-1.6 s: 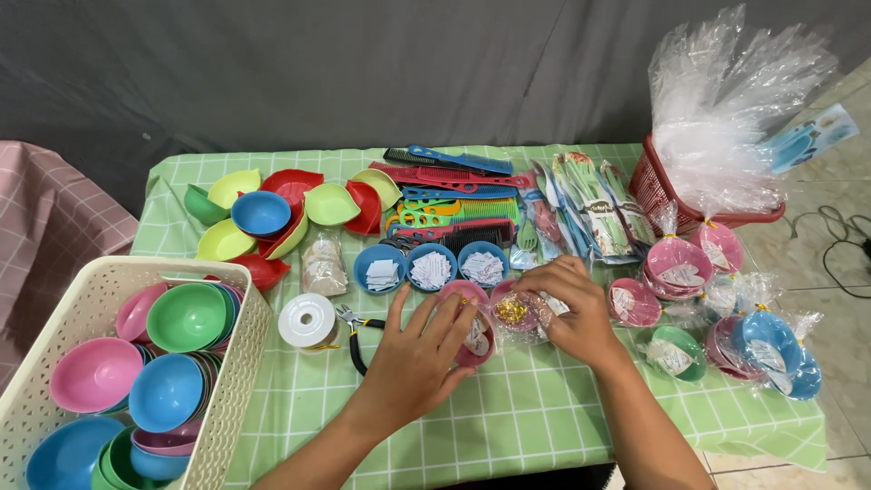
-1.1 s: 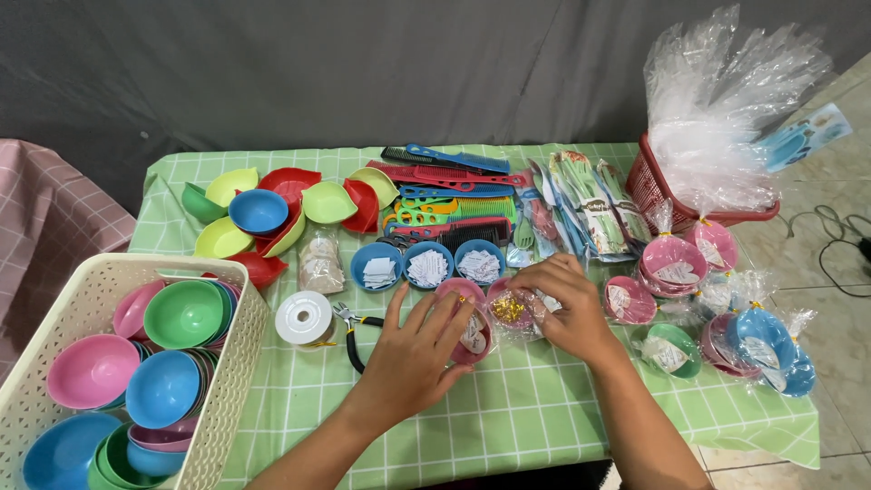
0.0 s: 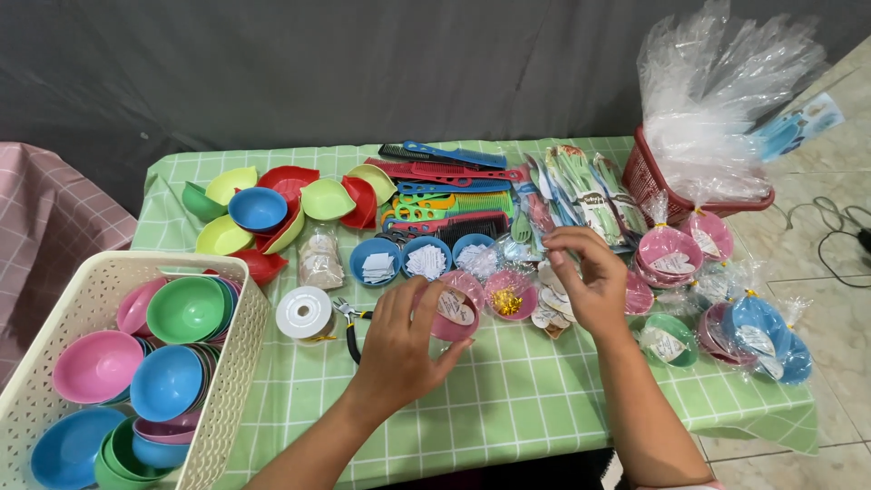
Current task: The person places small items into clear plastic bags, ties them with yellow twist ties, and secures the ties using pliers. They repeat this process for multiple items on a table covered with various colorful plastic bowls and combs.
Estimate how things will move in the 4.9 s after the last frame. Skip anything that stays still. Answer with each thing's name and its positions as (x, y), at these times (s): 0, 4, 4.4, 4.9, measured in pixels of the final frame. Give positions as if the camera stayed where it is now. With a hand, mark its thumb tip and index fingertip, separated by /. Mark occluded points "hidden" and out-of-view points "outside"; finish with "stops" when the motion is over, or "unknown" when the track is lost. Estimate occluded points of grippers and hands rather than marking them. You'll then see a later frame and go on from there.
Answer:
pink bowl with heart tag in clear plastic bag: (453, 313) (499, 266) (492, 275) (494, 278)

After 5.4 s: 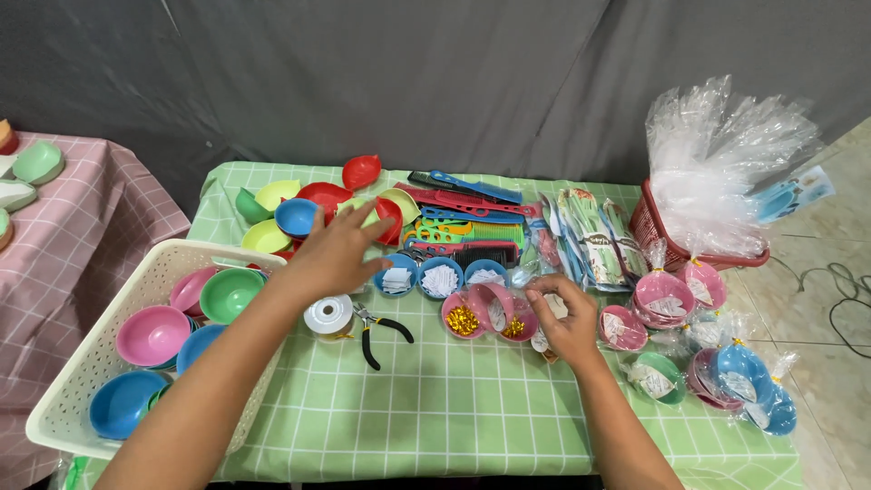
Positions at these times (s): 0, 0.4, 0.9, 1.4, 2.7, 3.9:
pink bowl with heart tag in clear plastic bag: (491, 308) (499, 315) (482, 305) (451, 280) (459, 295) (458, 303)
left hand: (384, 267)/(393, 221) (442, 355)/(451, 294) (485, 282)/(492, 264) (444, 262)/(444, 247) (452, 258)/(438, 244) (460, 270)/(453, 268)
right hand: (530, 288)/(529, 289) (532, 289)/(530, 284) (509, 257)/(519, 218) (473, 267)/(475, 241) (465, 280)/(461, 265) (475, 283)/(460, 276)

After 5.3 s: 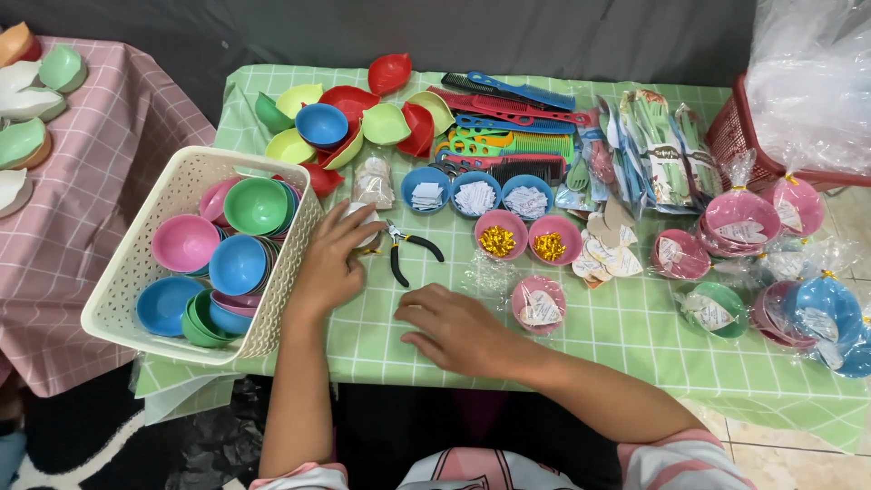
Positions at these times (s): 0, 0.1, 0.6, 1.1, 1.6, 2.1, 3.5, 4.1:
black-handled pliers: (401, 242) (401, 242) (401, 242) (401, 242) (401, 242) (401, 242) (418, 235) (412, 239)
gold twist tie: hidden hidden hidden hidden (397, 229) (401, 232) (385, 208) (384, 209)
left hand: (348, 263)/(385, 227) (347, 258)/(381, 224) (382, 259)/(376, 219) (380, 253)/(383, 221) (385, 249)/(387, 229) (386, 243)/(380, 251) (377, 239)/(375, 233) (372, 236)/(375, 231)
right hand: (411, 328)/(398, 313) (397, 338)/(382, 314) (396, 301)/(390, 265) (413, 266)/(399, 249) (405, 222)/(402, 215) (416, 218)/(424, 184) (417, 251)/(410, 227) (410, 252)/(399, 228)

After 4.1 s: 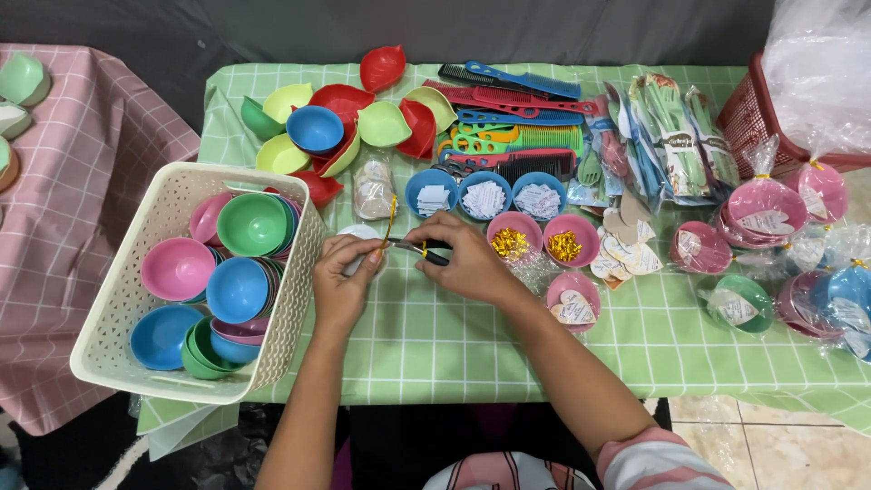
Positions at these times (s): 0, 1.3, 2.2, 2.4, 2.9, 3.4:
black-handled pliers: (422, 250) (419, 257) (416, 263) (410, 261) (407, 253) (408, 264)
gold twist tie: (391, 220) (399, 229) stops
right hand: (422, 266)/(408, 241) (398, 271)/(403, 258) (394, 275)/(404, 277) (392, 275)/(407, 285) (397, 262)/(415, 255) (391, 272)/(404, 283)

